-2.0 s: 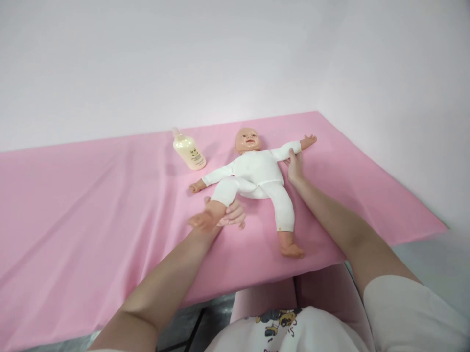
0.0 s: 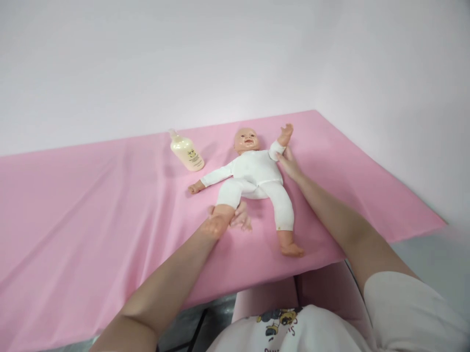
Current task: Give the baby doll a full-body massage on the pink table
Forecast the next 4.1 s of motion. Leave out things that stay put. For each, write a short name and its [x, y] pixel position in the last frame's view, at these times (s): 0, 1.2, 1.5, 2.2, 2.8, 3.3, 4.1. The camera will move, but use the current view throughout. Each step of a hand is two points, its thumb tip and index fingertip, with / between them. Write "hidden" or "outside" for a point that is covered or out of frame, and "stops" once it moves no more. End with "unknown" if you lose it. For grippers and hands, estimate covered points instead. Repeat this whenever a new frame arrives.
left hand: [215, 192]/[235, 207] [246, 248]/[262, 236] [247, 246]/[262, 230] [230, 179]/[239, 201] [231, 208]/[250, 224] [248, 234]/[258, 229] [211, 182]/[226, 202]
right hand: [273, 153]/[275, 147] [287, 151]/[287, 148] [287, 151]/[286, 149] [262, 169]/[256, 162] [268, 157]/[270, 147] [292, 150]/[289, 148] [282, 148]/[286, 142]

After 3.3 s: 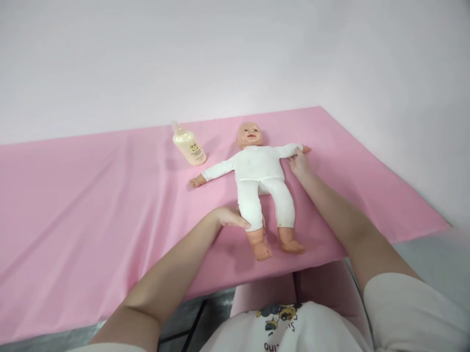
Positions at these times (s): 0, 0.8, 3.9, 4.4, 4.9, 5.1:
left hand: [249, 230]/[259, 225] [213, 176]/[228, 197] [237, 203]/[245, 210] [236, 248]/[252, 238] [219, 180]/[233, 199] [227, 175]/[240, 184]
right hand: [295, 146]/[292, 145] [286, 144]/[290, 138] [288, 145]/[286, 145] [291, 147]/[288, 148] [279, 146]/[281, 142] [264, 163]/[262, 155]

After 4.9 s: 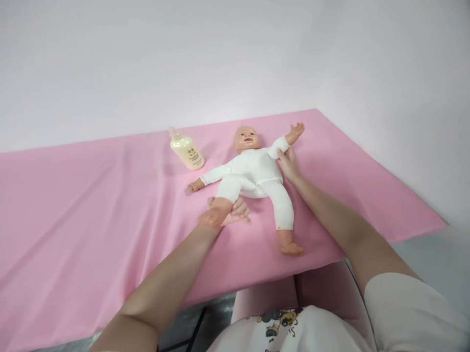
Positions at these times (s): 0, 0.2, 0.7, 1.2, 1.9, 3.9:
left hand: [217, 184]/[231, 203] [226, 178]/[238, 187] [226, 191]/[244, 200] [244, 251]/[263, 237] unknown
right hand: [277, 149]/[278, 145] [262, 166]/[260, 158] [265, 164]/[262, 155] [292, 148]/[291, 146] [275, 153]/[275, 147] [286, 143]/[288, 136]

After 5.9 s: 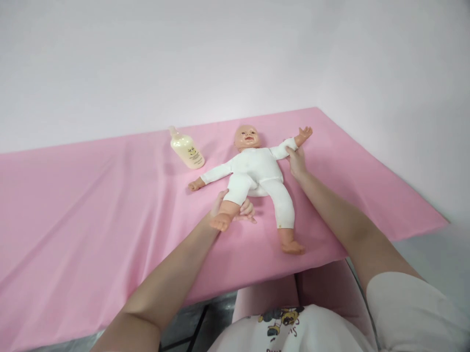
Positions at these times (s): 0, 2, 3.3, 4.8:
left hand: [228, 189]/[238, 211] [227, 182]/[230, 201] [246, 225]/[261, 229] [235, 211]/[249, 226]
right hand: [285, 147]/[286, 138] [282, 145]/[283, 142] [298, 145]/[293, 145] [264, 162]/[264, 152]

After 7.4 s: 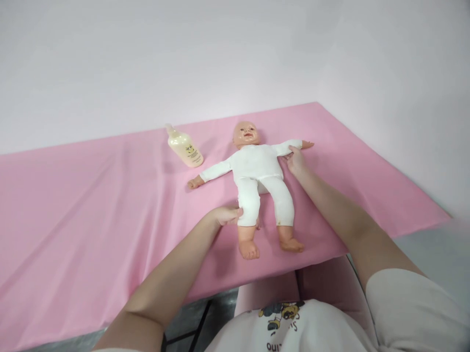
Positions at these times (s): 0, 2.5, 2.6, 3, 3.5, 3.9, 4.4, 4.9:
left hand: [238, 211]/[256, 230] [220, 177]/[233, 204] [221, 177]/[235, 202] unknown
right hand: [288, 147]/[288, 144] [282, 144]/[286, 138] [274, 149]/[277, 142] [266, 161]/[260, 154] [269, 153]/[270, 145] [287, 145]/[286, 142] [284, 144]/[284, 140] [267, 160]/[257, 155]

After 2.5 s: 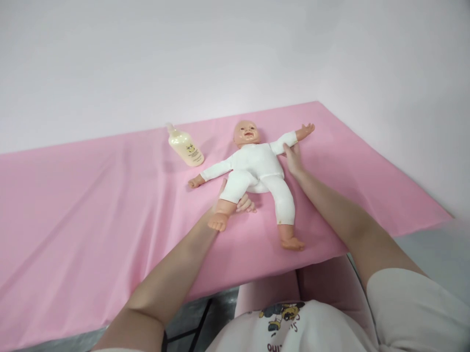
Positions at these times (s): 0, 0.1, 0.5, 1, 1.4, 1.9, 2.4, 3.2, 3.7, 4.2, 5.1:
right hand: [282, 144]/[286, 137] [274, 149]/[277, 141] [266, 160]/[260, 153] [270, 153]/[270, 144] [287, 144]/[286, 142] [284, 143]/[284, 139] [267, 160]/[257, 154] [277, 145]/[277, 142] [287, 142]/[285, 141] [274, 146]/[275, 142] [276, 146]/[279, 141]

